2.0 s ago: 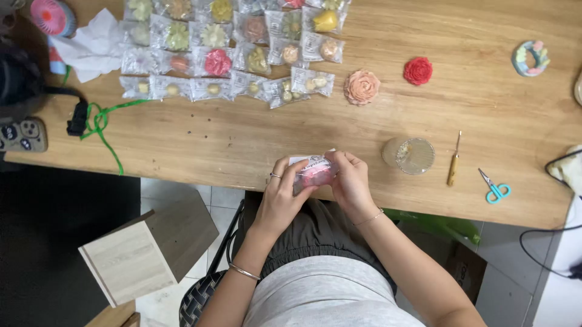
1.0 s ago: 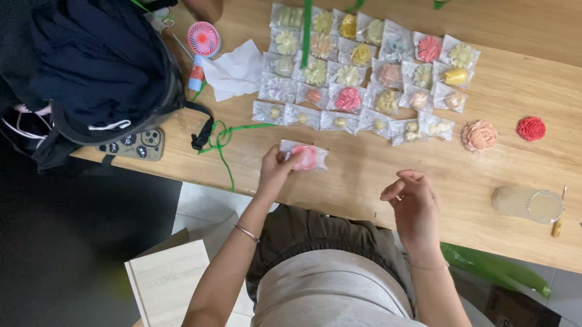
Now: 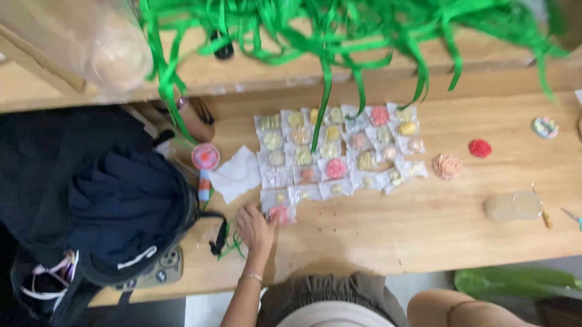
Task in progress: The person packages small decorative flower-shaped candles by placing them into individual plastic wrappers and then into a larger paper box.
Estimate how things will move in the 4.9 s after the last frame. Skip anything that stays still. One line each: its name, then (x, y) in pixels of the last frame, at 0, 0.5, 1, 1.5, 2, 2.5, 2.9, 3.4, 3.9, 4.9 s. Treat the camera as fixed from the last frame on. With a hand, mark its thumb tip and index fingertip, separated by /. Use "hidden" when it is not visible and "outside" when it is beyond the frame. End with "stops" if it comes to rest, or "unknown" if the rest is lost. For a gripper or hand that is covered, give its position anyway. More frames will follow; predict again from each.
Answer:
wrapped pale pink flower candle: (279, 214) (278, 233) stops
printed translucent plastic wrapper: hidden hidden hidden hidden hidden outside (511, 118) (416, 231) (475, 266) (523, 253)
left hand: (280, 212)/(255, 206) (277, 153)/(265, 150) outside outside outside outside (486, 109)/(446, 14) (418, 227)/(407, 185) (478, 264)/(467, 207) (513, 214)/(504, 214)
right hand: outside (484, 161)/(453, 156) outside outside outside outside (531, 157)/(544, 118) (494, 247)/(518, 228) (479, 250)/(477, 234) (520, 243)/(534, 222)

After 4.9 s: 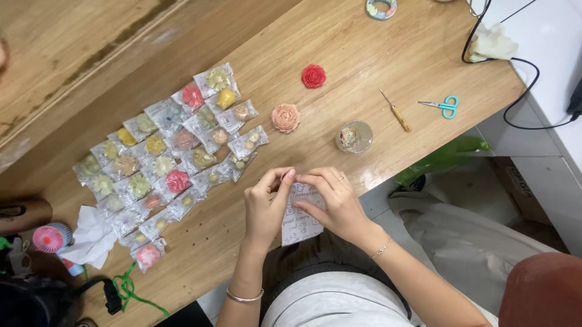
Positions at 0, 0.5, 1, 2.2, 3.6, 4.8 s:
red flower candle: (313, 76) (313, 76) (313, 76) (313, 76) (318, 89) (316, 96)
printed translucent plastic wrapper: (300, 214) hidden hidden (292, 208) (287, 203) (270, 208)
left hand: (291, 173)/(291, 170) (264, 200)/(266, 197) (255, 240)/(259, 234) (308, 223)/(278, 184) (300, 221)/(273, 175) (280, 227)/(260, 182)
right hand: (297, 205)/(302, 180) (270, 228)/(268, 212) (263, 255)/(264, 244) (324, 121)/(321, 108) (328, 105)/(326, 53) (344, 96)/(305, 92)

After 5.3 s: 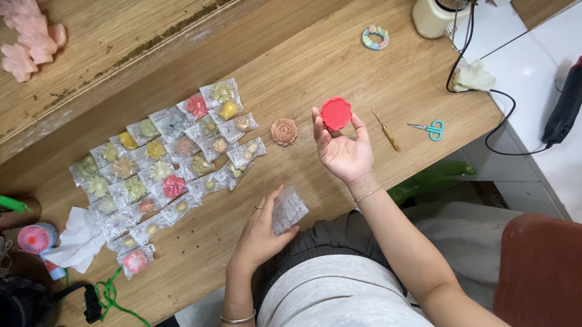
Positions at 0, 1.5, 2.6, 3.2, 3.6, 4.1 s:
red flower candle: (336, 114) (332, 137) (343, 138) (355, 137) (355, 138) (367, 141)
printed translucent plastic wrapper: (288, 210) (284, 214) (286, 217) (284, 218) (286, 214) (308, 207)
left hand: (297, 230)/(280, 185) (290, 234)/(278, 189) (292, 236)/(279, 192) (289, 238)/(280, 193) (291, 233)/(281, 190) (315, 226)/(301, 185)
right hand: (353, 112)/(323, 107) (331, 156)/(353, 107) (364, 137)/(339, 119) (381, 140)/(358, 126) (374, 136)/(346, 125) (360, 121)/(356, 131)

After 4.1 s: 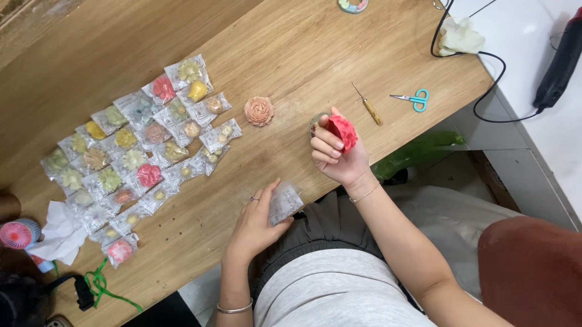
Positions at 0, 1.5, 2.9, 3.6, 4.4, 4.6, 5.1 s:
red flower candle: (342, 132) (305, 126) (264, 166) (325, 145) (359, 135) (363, 136) (363, 132)
printed translucent plastic wrapper: (285, 202) (288, 199) (234, 222) (268, 194) (343, 154) stops
left hand: (291, 221)/(277, 179) (295, 217)/(276, 178) (235, 240)/(230, 199) (274, 211)/(256, 164) (341, 186)/(328, 119) (342, 183)/(326, 120) (346, 180)/(339, 124)
right hand: (335, 110)/(328, 122) (322, 106)/(298, 98) (280, 170)/(267, 151) (309, 162)/(334, 135) (370, 146)/(351, 116) (373, 153)/(359, 106) (377, 134)/(363, 106)

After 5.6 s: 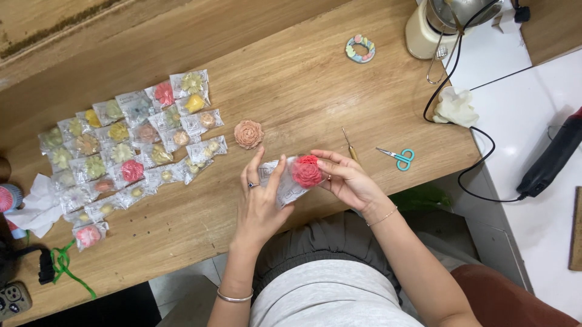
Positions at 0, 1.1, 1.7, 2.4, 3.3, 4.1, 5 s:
red flower candle: (307, 171) (264, 209) (214, 225) (241, 212) (240, 191) (220, 210) (219, 242)
printed translucent plastic wrapper: (289, 180) (251, 212) (201, 221) (243, 209) (246, 187) (230, 211) (223, 238)
left hand: (290, 206)/(284, 157) (207, 222)/(202, 189) (210, 234)/(220, 213) (244, 220)/(256, 198) (247, 203)/(242, 178) (228, 219)/(227, 197) (206, 233)/(223, 231)
right hand: (323, 162)/(312, 152) (276, 200)/(278, 190) (217, 244)/(219, 228) (253, 229)/(258, 216) (269, 206)/(267, 184) (248, 253)/(240, 226) (238, 228)/(257, 209)

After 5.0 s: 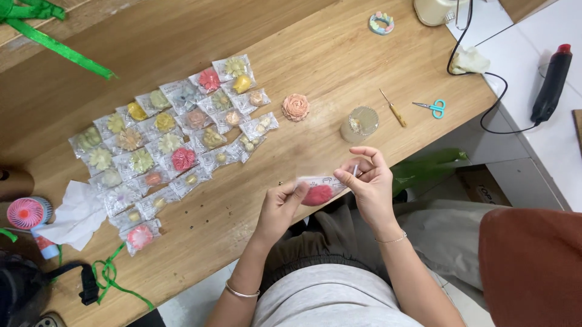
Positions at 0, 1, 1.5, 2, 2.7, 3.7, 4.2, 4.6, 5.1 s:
red flower candle: (317, 193) (338, 179) (342, 188) (334, 173) (250, 211) (187, 209) (173, 214) stops
printed translucent plastic wrapper: (321, 188) (333, 175) (336, 185) (330, 169) (245, 210) (186, 209) (172, 214) stops
left hand: (305, 185)/(315, 186) (301, 184)/(274, 167) (347, 200)/(328, 180) (341, 179)/(323, 162) (248, 224)/(232, 215) (192, 210)/(165, 207) (187, 226)/(166, 217) (231, 223)/(219, 214) (274, 201)/(271, 194)
right hand: (338, 172)/(351, 150) (344, 167)/(346, 168) (336, 167)/(335, 174) (335, 150)/(334, 158) (257, 189)/(252, 187) (277, 198)/(276, 194) (301, 181)/(309, 168) (297, 133)/(315, 96) (294, 127)/(308, 102)

